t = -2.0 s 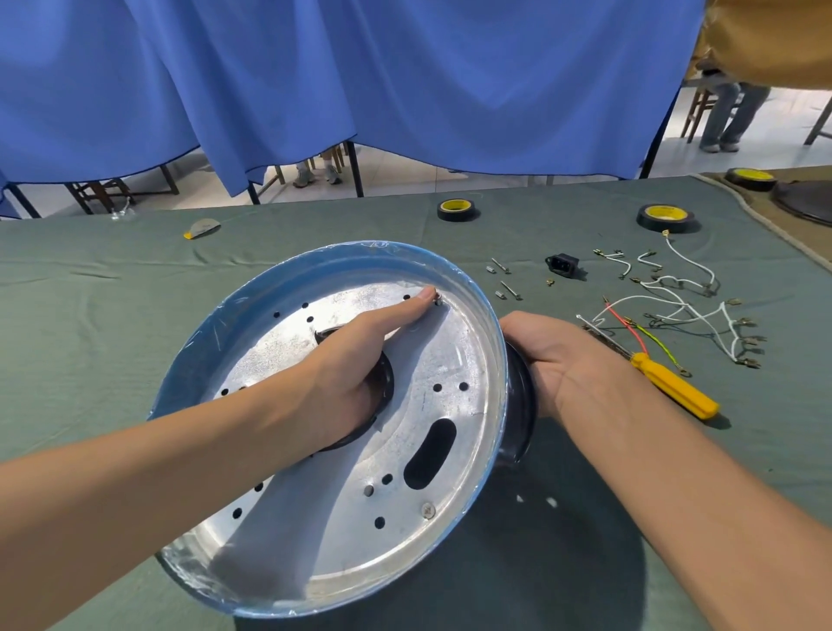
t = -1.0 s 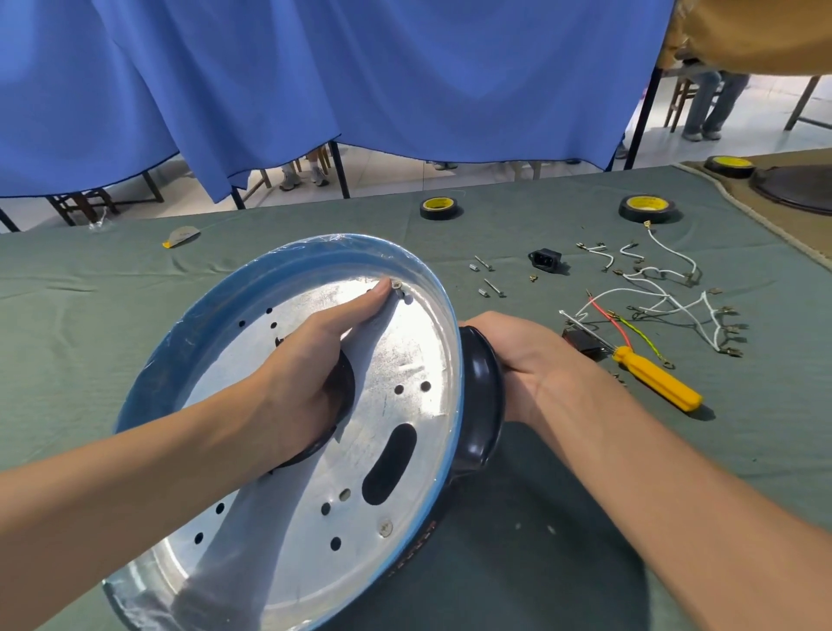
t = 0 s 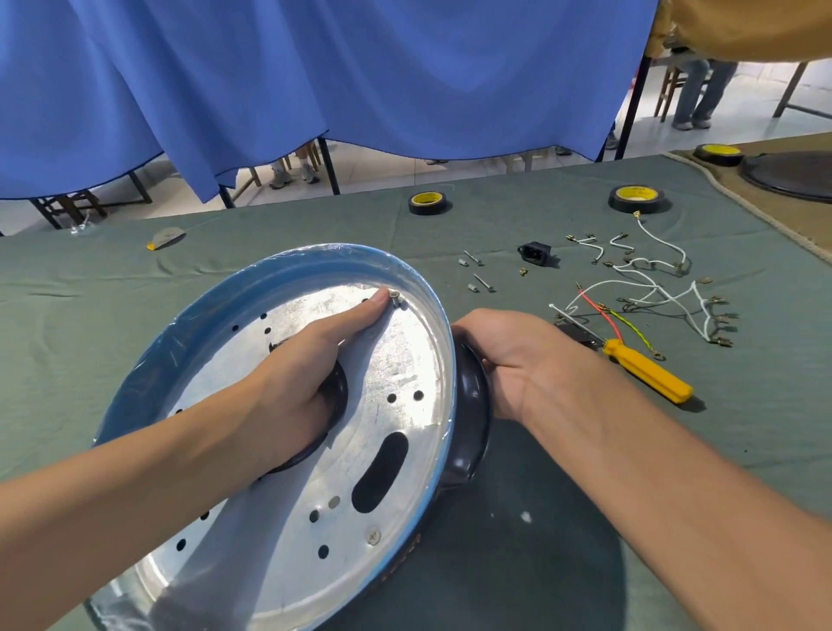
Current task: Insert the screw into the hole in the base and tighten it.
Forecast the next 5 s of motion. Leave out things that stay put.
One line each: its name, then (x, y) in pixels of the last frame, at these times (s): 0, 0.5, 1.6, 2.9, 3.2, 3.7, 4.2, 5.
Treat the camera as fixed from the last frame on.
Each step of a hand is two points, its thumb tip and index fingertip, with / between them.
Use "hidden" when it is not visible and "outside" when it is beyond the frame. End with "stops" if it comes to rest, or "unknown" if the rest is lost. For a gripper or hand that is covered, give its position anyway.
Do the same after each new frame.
round blue and black cooker base: (286, 445) (295, 443) (288, 447) (274, 423) (273, 423) (275, 421) (272, 415) (270, 401)
small silver screw: (394, 297) (401, 298) (394, 309) (366, 293) (366, 290) (372, 290) (360, 279) (336, 262)
left hand: (389, 300)/(410, 311) (394, 295)/(415, 309) (386, 302)/(409, 310) (368, 293)/(404, 311) (364, 289)/(404, 309) (371, 292)/(416, 314) (360, 280)/(401, 301) (333, 266)/(369, 296)
right hand: (435, 359)/(429, 349) (431, 359)/(418, 349) (423, 339)/(422, 346) (405, 340)/(393, 329) (401, 339)/(395, 325) (410, 333)/(403, 331) (399, 339)/(387, 329) (399, 328)/(376, 318)

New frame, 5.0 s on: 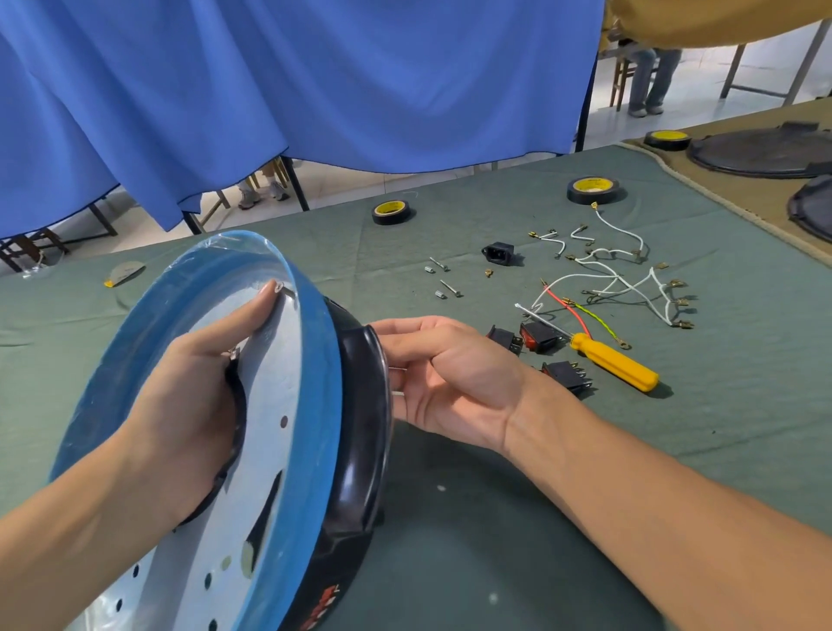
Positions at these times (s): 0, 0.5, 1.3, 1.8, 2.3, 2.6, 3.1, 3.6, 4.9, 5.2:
round blue and black cooker base: (224, 442) (227, 436) (229, 437) (241, 444) (259, 445) (269, 448) (267, 456) (263, 462) (274, 452) (277, 453)
yellow-handled screwdriver: (593, 349) (593, 349) (593, 349) (593, 349) (593, 349) (593, 349) (593, 349) (593, 349) (580, 281) (506, 224)
small silver screw: (282, 289) (277, 286) (310, 290) (334, 302) (358, 306) (368, 309) (372, 320) (378, 339) (421, 377) (422, 375)
left hand: (278, 294)/(323, 320) (277, 291)/(326, 316) (308, 299)/(359, 322) (338, 307)/(381, 324) (352, 305)/(387, 318) (363, 307)/(396, 325) (365, 310)/(385, 324) (374, 341)/(398, 357) (419, 369)/(404, 402) (418, 370)/(399, 408)
right hand: (357, 349)/(334, 341) (358, 332)/(347, 326) (354, 327)/(359, 327) (366, 340)/(364, 344) (382, 353)/(377, 345) (390, 357)/(389, 345) (408, 371)/(414, 359) (407, 353)/(403, 364) (565, 292)/(571, 275) (493, 165)/(522, 141)

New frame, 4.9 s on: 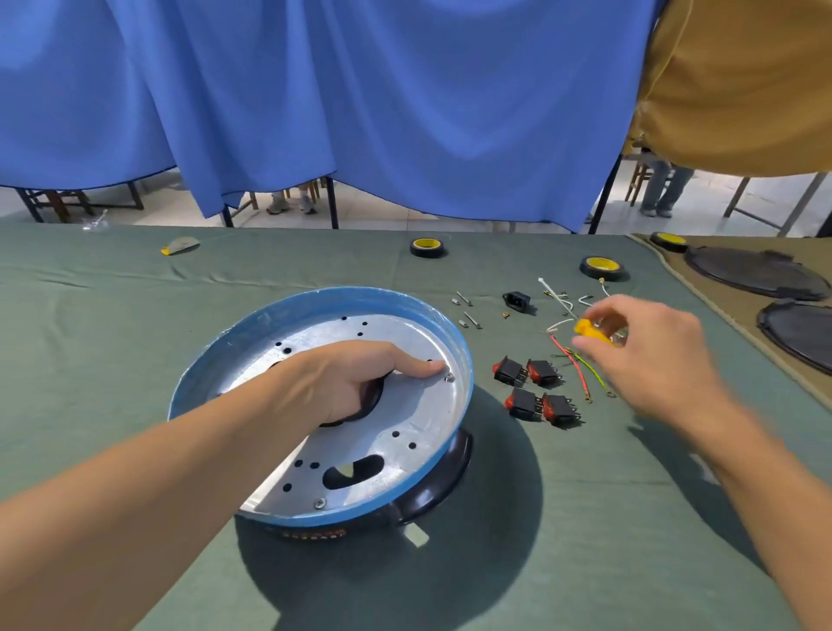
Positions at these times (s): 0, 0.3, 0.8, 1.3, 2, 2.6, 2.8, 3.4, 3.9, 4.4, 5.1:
round blue and black cooker base: (322, 410) (322, 413) (324, 411) (324, 411) (326, 410) (338, 409) (343, 412) (332, 414) stops
yellow-handled screwdriver: (588, 328) (555, 269) (474, 304) (476, 297) (461, 306) (457, 305) (459, 314) (474, 317) (462, 320) stops
small silver screw: (449, 377) (449, 377) (450, 380) (451, 379) (447, 379) (457, 379) (461, 389) (456, 391) stops
left hand: (446, 372)/(433, 393) (445, 373)/(428, 397) (447, 371)/(430, 394) (445, 373)/(427, 393) (447, 372)/(429, 392) (456, 377)/(432, 387) (462, 376)/(416, 381) (443, 371)/(435, 364) (472, 385)/(461, 385) (461, 358)/(463, 373) (464, 370)/(466, 377)
right hand: (573, 337)/(579, 325) (547, 230)/(569, 219) (452, 263)/(460, 244) (457, 250)/(462, 240) (441, 286)/(448, 275) (418, 283)/(444, 271) (410, 286)/(451, 279) (435, 279)/(477, 286) (433, 301)/(459, 305) (435, 295)/(452, 301) (433, 302)/(445, 289)

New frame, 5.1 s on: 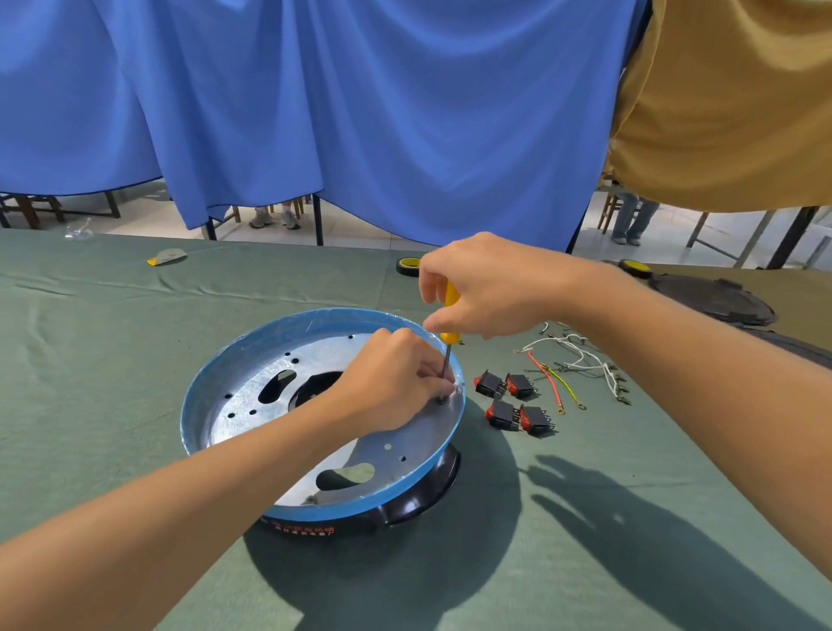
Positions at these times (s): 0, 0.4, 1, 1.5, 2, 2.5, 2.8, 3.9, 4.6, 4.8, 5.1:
left hand: (449, 382)/(450, 388) (451, 378)/(450, 383) (449, 375)/(449, 386) (458, 371)/(458, 373) (456, 369)/(456, 374) (456, 373)/(455, 375) (454, 371)/(456, 369) (450, 386)/(452, 388) stops
right hand: (423, 317)/(433, 306) (412, 306)/(454, 307) (429, 325)/(438, 313) (422, 300)/(445, 306) (408, 306)/(450, 302) (416, 320)/(440, 317) (416, 323)/(429, 316) (417, 315)/(436, 312) (414, 320)/(429, 310) (404, 312)/(443, 304) (403, 306)/(446, 302)

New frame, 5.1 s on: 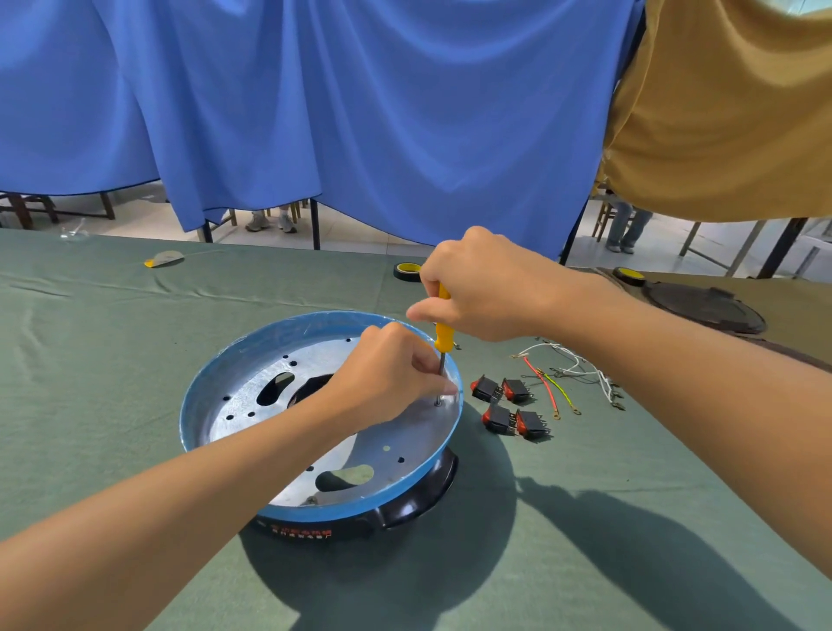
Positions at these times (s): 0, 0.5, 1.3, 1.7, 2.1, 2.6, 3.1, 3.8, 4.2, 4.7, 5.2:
yellow-handled screwdriver: (445, 338) (447, 339) (439, 338) (439, 338) (448, 346) (443, 349) (429, 339) (437, 337) (434, 349) (434, 346) (418, 341)
right hand: (402, 310)/(444, 307) (401, 321)/(446, 315) (414, 324)/(432, 312) (414, 326)/(430, 317) (408, 311)/(455, 312) (424, 305)/(455, 317) (427, 331)/(442, 336) (433, 342)/(436, 339) (416, 328)/(442, 316) (422, 324)/(447, 333) (402, 340)/(431, 320)

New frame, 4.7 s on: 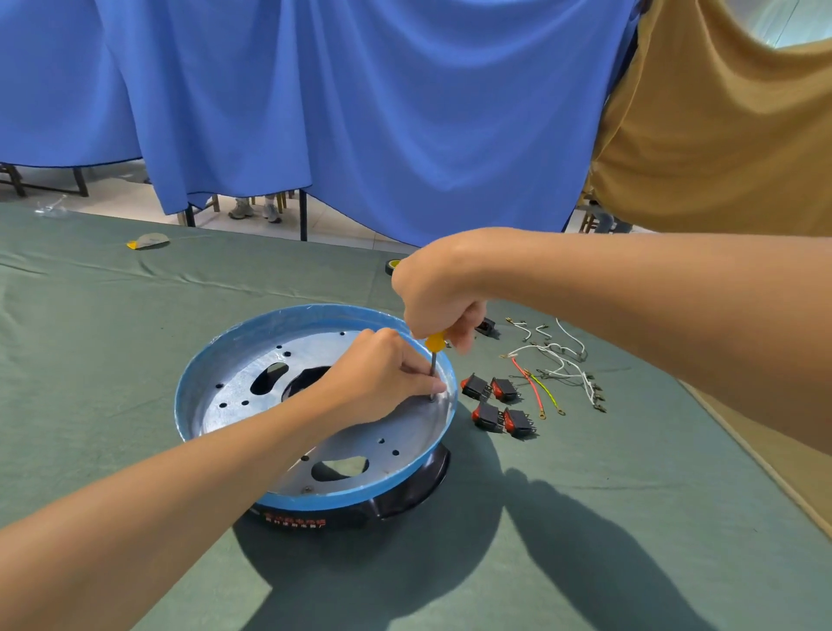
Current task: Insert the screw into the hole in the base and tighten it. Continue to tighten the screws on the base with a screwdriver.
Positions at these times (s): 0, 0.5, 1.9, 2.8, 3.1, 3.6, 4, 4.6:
round blue and black cooker base: (316, 415) (316, 415) (316, 415) (316, 415) (319, 409) (328, 393) (398, 300) (353, 320)
yellow-handled screwdriver: (435, 341) (419, 338) (438, 339) (530, 349) (568, 406) (562, 420) (566, 432) (566, 432)
left hand: (444, 378)/(435, 392) (440, 382)/(436, 390) (445, 380)/(445, 388) (469, 406)/(387, 373) (486, 471)/(427, 415) (403, 430)/(425, 408) (456, 312)/(422, 291) (283, 253)/(305, 245)
right hand: (421, 320)/(446, 330) (402, 334)/(431, 316) (415, 331)/(463, 308) (538, 338)/(533, 359) (564, 398)/(569, 408) (557, 402)/(565, 408) (491, 361)/(480, 381) (442, 352)/(438, 352)

